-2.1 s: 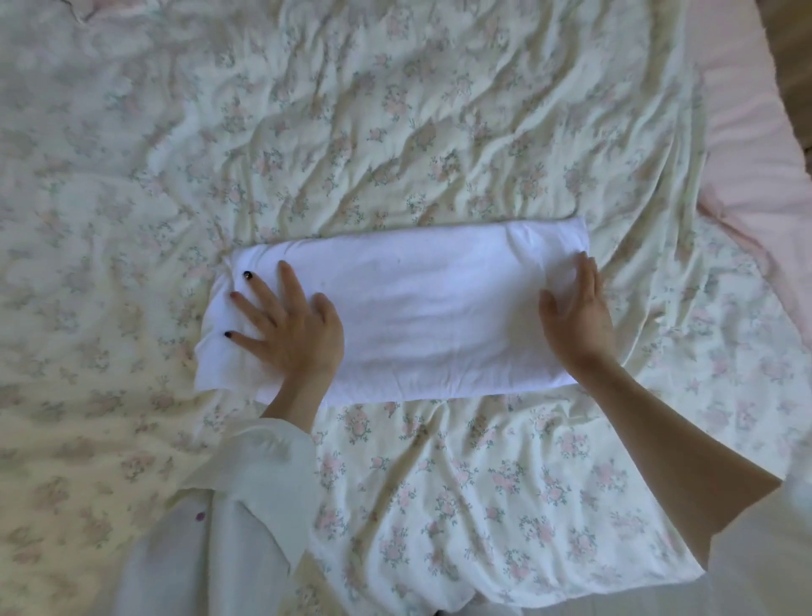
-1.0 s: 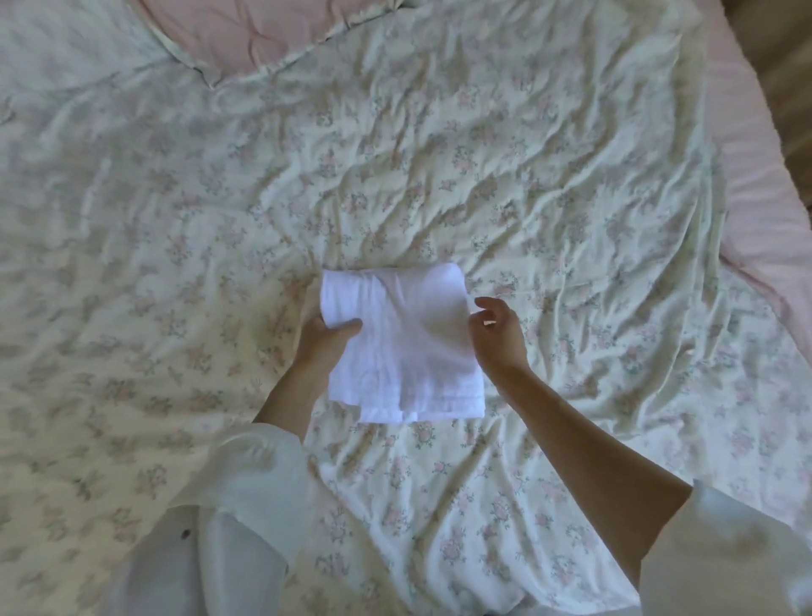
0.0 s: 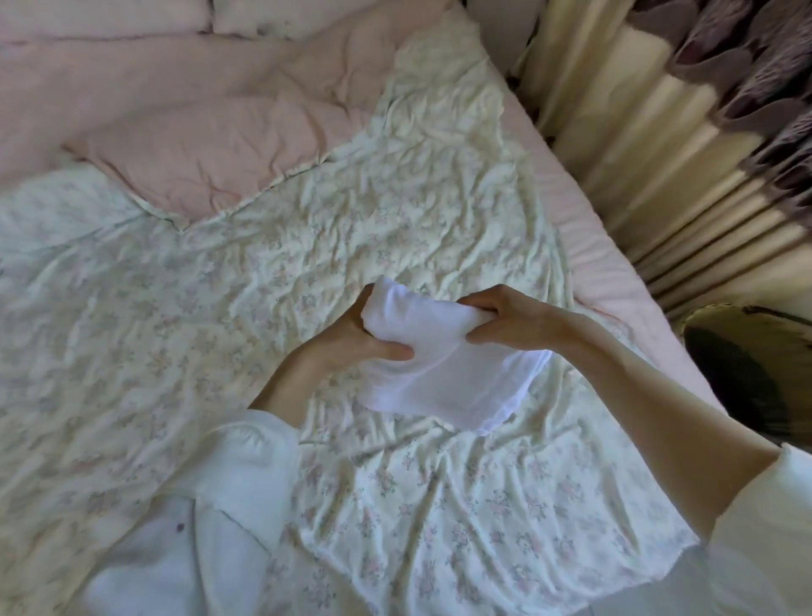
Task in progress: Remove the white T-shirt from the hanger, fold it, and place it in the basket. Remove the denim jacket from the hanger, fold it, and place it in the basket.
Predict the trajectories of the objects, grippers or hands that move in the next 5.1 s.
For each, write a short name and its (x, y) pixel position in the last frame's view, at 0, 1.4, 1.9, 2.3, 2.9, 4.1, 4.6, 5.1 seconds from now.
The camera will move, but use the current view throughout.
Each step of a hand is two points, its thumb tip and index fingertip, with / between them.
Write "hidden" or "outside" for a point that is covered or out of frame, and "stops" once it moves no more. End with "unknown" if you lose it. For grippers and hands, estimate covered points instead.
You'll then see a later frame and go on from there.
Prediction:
white T-shirt: (447, 361) outside (764, 387) (658, 408) (647, 411) hidden hidden hidden
left hand: (418, 354)/(408, 295) outside (784, 381)/(740, 343) (662, 404)/(636, 379) (646, 426)/(651, 387) outside unknown
right hand: (476, 337)/(449, 332) outside (802, 387)/(805, 371) (687, 410)/(687, 399) (669, 433)/(677, 397) outside unknown

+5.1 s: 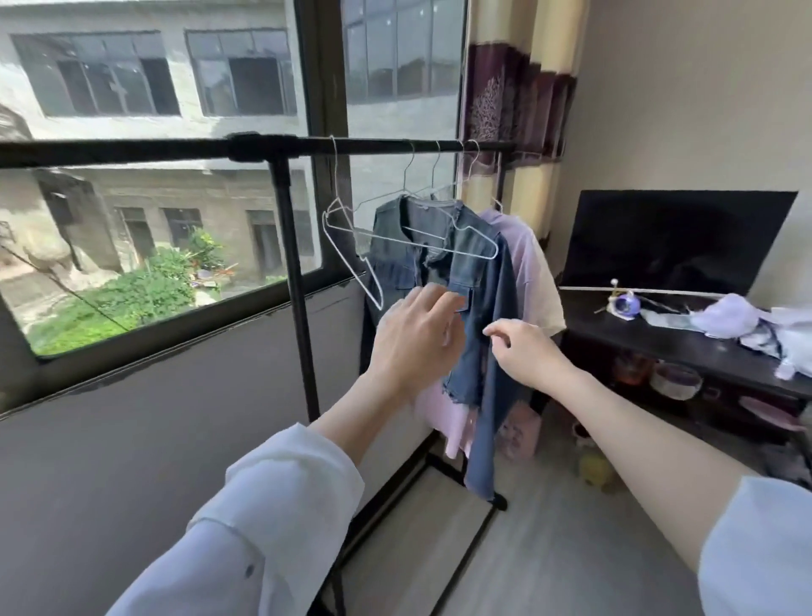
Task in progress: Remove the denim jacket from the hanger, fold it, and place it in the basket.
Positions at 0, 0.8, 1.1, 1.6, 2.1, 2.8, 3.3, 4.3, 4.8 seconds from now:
blue denim jacket: (450, 295) (461, 281) (455, 281) (451, 294) (455, 298) (455, 298) (457, 287) (441, 299) (460, 291)
left hand: (451, 316)/(454, 308) (441, 221)/(434, 239) (461, 223)/(452, 220) (470, 222)/(470, 228) (469, 223)/(469, 228) (460, 227)/(468, 227) (449, 230)/(463, 229) (449, 228)/(457, 230) (452, 228)/(465, 223)
right hand: (496, 336)/(481, 334) (474, 217)/(471, 222) (481, 213)/(481, 227) (478, 225)/(469, 236) (477, 233)/(478, 232) (480, 231)/(489, 234) (499, 205)/(507, 218) (471, 250)/(490, 260) (500, 224)/(509, 241)

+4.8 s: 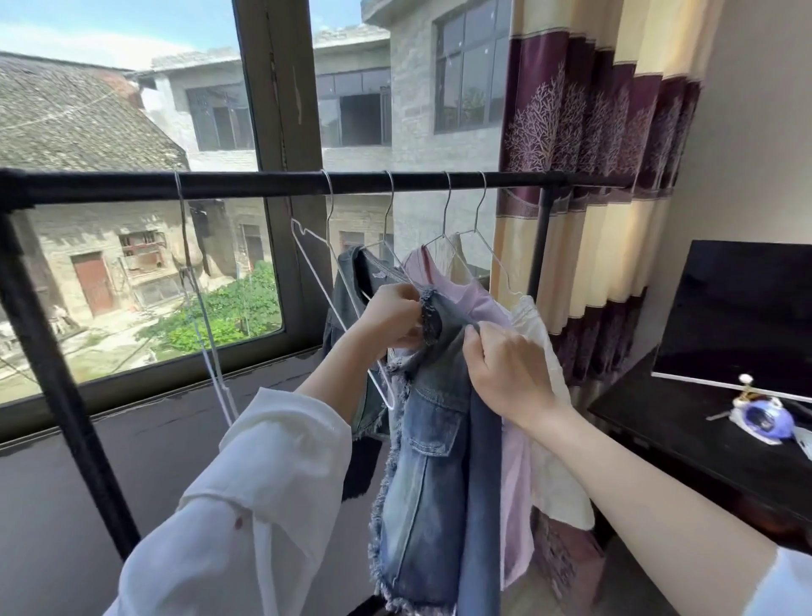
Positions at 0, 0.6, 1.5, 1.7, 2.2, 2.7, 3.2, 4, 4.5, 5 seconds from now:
blue denim jacket: (429, 406) (459, 403) (446, 425) (445, 420) (449, 448) (433, 536) outside hidden hidden hidden
white wire hanger: (384, 264) (383, 297) (447, 258) (449, 256) (414, 269) (414, 269) (414, 269) hidden hidden hidden
left hand: (406, 314)/(428, 306) (395, 293)/(395, 304) (395, 319)/(386, 311) (386, 318)/(386, 311) (362, 377)/(361, 392) (366, 418)/(365, 418) (269, 504)/(269, 520) unknown
right hand: (470, 324)/(484, 359) (519, 290)/(514, 297) (489, 312)/(483, 328) (494, 313)/(487, 327) (494, 343)/(493, 363) (467, 452)/(470, 457) (399, 533)/(396, 539) unknown

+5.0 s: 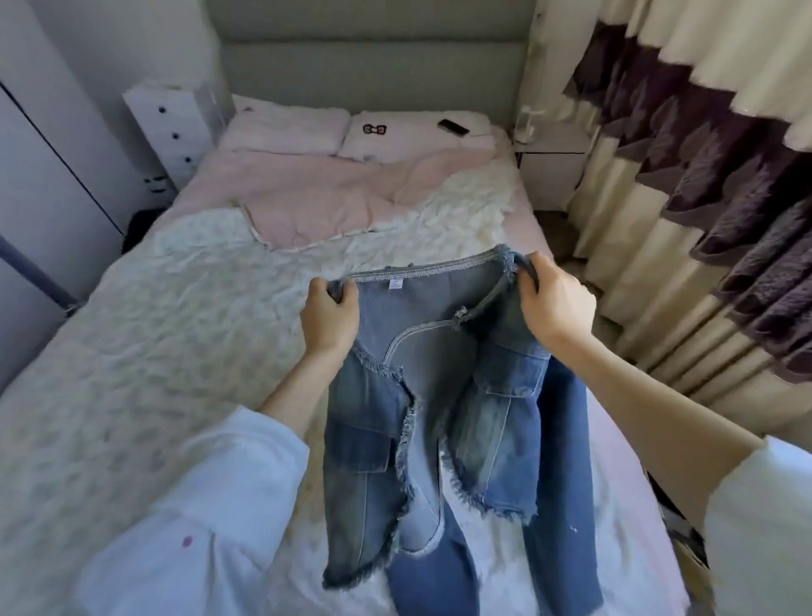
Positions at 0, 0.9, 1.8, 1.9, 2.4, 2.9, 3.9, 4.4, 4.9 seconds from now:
blue denim jacket: (444, 394) (447, 379) (442, 376) (443, 376) (443, 367) (446, 370) (445, 365) (448, 372) (445, 372)
left hand: (346, 274)/(338, 295) (390, 403)/(385, 410) (437, 405)/(409, 387) (423, 394)/(407, 385) (390, 331)/(397, 335) (446, 391)/(434, 383) (384, 384)/(377, 399) (411, 413)/(395, 427) (401, 405)/(395, 419)
right hand: (523, 262)/(530, 271) (467, 387)/(474, 390) (453, 417)/(449, 376) (468, 414)/(454, 376) (484, 396)/(470, 375) (471, 391)/(454, 367) (527, 365)/(521, 356) (518, 383)/(531, 384) (498, 400)/(501, 378)

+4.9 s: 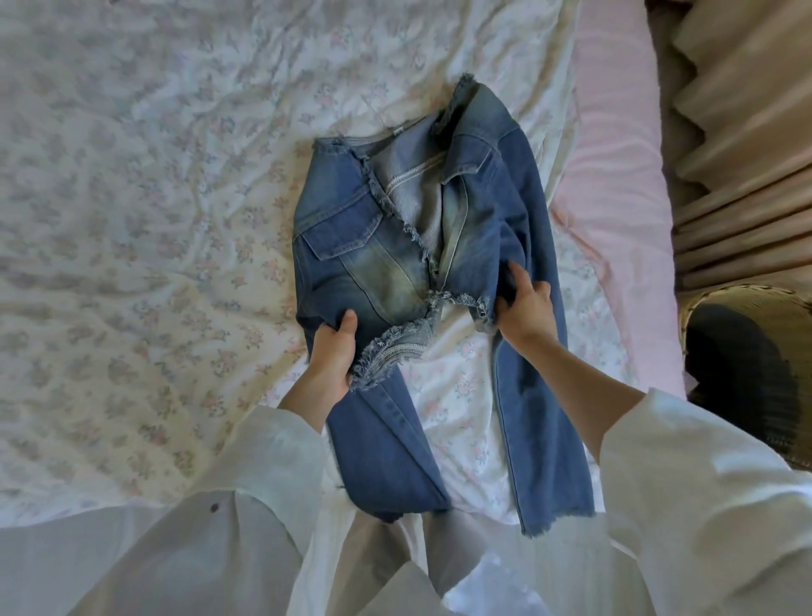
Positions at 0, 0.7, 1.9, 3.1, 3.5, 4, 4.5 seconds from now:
blue denim jacket: (425, 248) (426, 251) (438, 266) (426, 264) (431, 257) (437, 247) (434, 260)
left hand: (353, 308)/(349, 320) (347, 315)/(341, 328) (306, 341)/(291, 350) (344, 268)/(343, 253) (433, 267)/(443, 294) (442, 201)/(480, 218) (389, 168)/(386, 173)
right hand: (502, 296)/(513, 258) (485, 315)/(490, 323) (508, 285)/(532, 241) (469, 303)/(484, 259) (481, 323)/(481, 298) (501, 313)/(499, 310) (479, 312)/(491, 282)

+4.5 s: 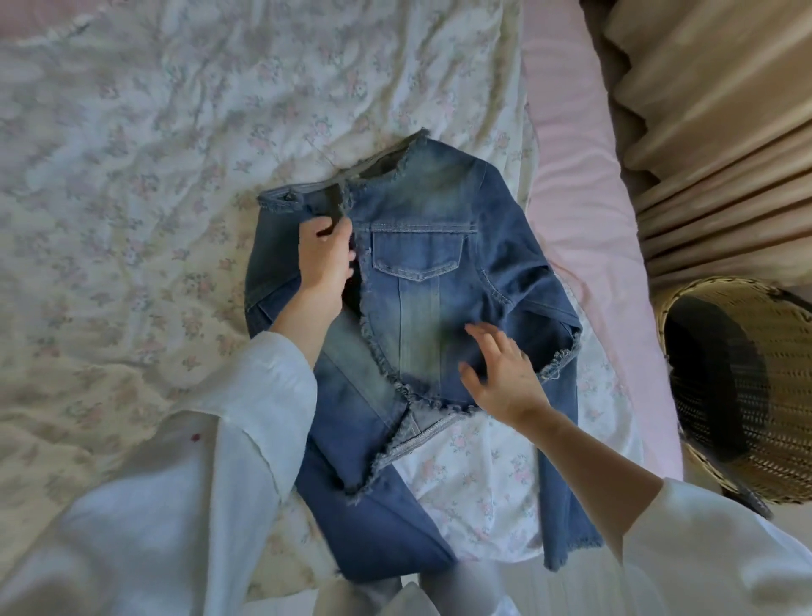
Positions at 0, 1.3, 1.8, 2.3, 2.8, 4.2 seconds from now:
blue denim jacket: (406, 311) (368, 335) (337, 348) (343, 344) (324, 357) (388, 314)
left hand: (342, 220)/(339, 224) (160, 415)/(189, 417) (115, 397)/(137, 377) (114, 386)/(133, 373) (34, 388)/(115, 390) (216, 315)/(216, 318)
right hand: (463, 361)/(469, 324) (311, 433)/(297, 376) (192, 499)/(230, 488) (227, 382)/(226, 385) (163, 471)/(154, 476) (391, 375)/(387, 362)

